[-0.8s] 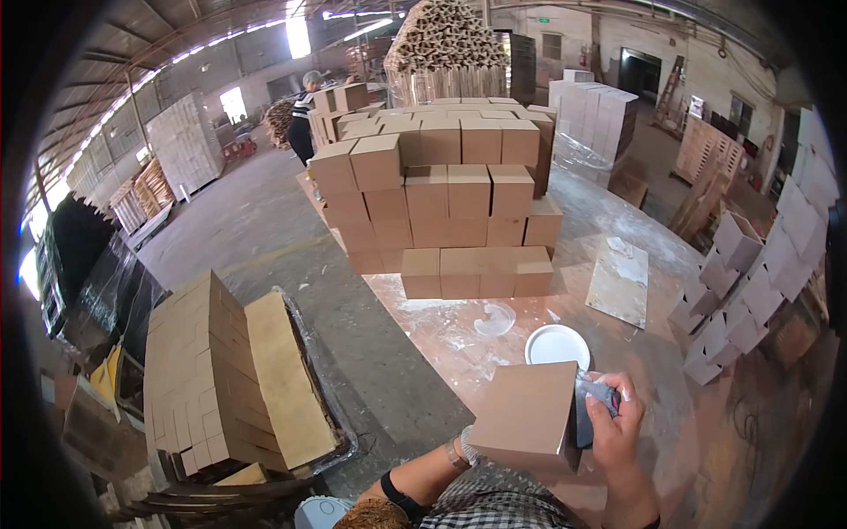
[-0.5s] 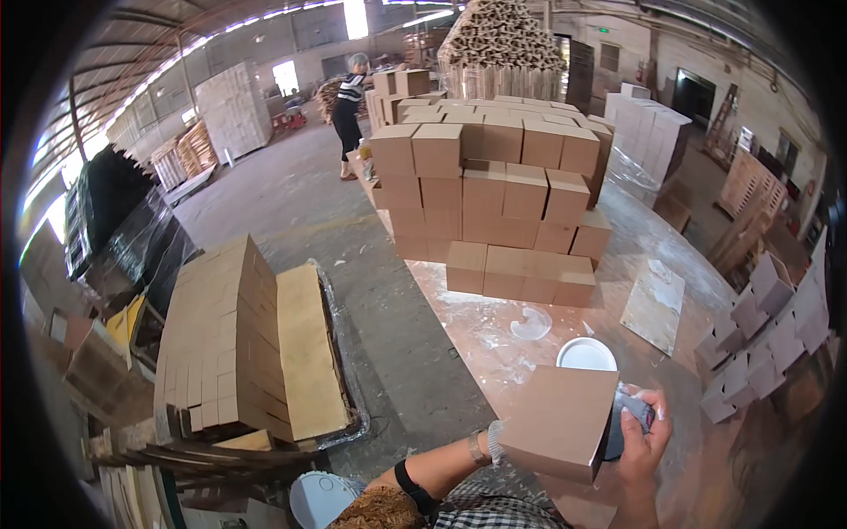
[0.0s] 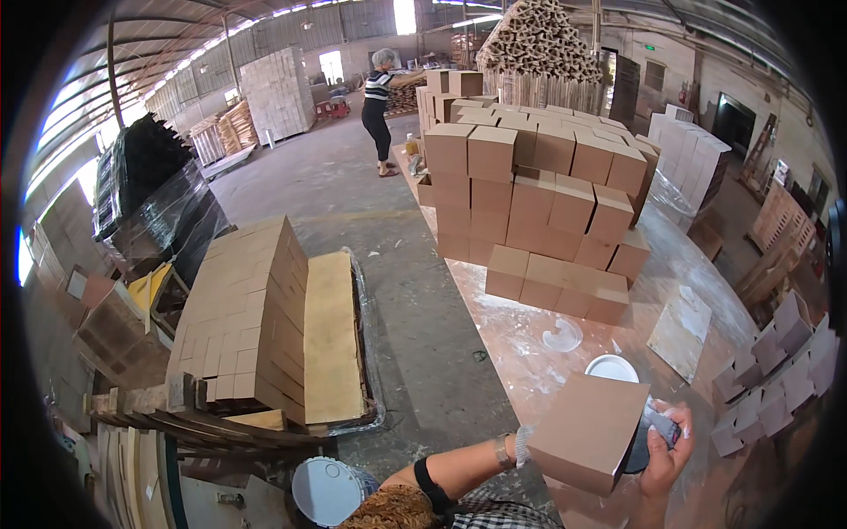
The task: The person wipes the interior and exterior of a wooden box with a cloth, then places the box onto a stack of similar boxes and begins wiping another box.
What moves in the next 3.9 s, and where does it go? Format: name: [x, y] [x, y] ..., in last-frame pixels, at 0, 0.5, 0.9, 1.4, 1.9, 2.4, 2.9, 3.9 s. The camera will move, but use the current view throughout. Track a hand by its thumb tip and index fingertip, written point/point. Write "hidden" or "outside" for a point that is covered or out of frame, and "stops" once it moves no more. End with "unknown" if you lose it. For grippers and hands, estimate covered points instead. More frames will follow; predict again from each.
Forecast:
brown wooden box: [589, 431] [587, 433] [558, 435] [546, 429] [534, 424] [530, 417] [537, 419] [500, 415]
gray cloth: [648, 434] [648, 431] [628, 445] [647, 441] [608, 433] [594, 422] [597, 422] [544, 471]
left hand: [578, 461]/[597, 422] [584, 464]/[605, 423] [585, 435]/[603, 390] unknown
right hand: [650, 432]/[663, 416] [648, 428]/[657, 419] [638, 445]/[652, 425] [665, 426]/[671, 412] [611, 420]/[619, 407] [600, 408]/[608, 401] [601, 418]/[615, 403] [548, 477]/[541, 464]

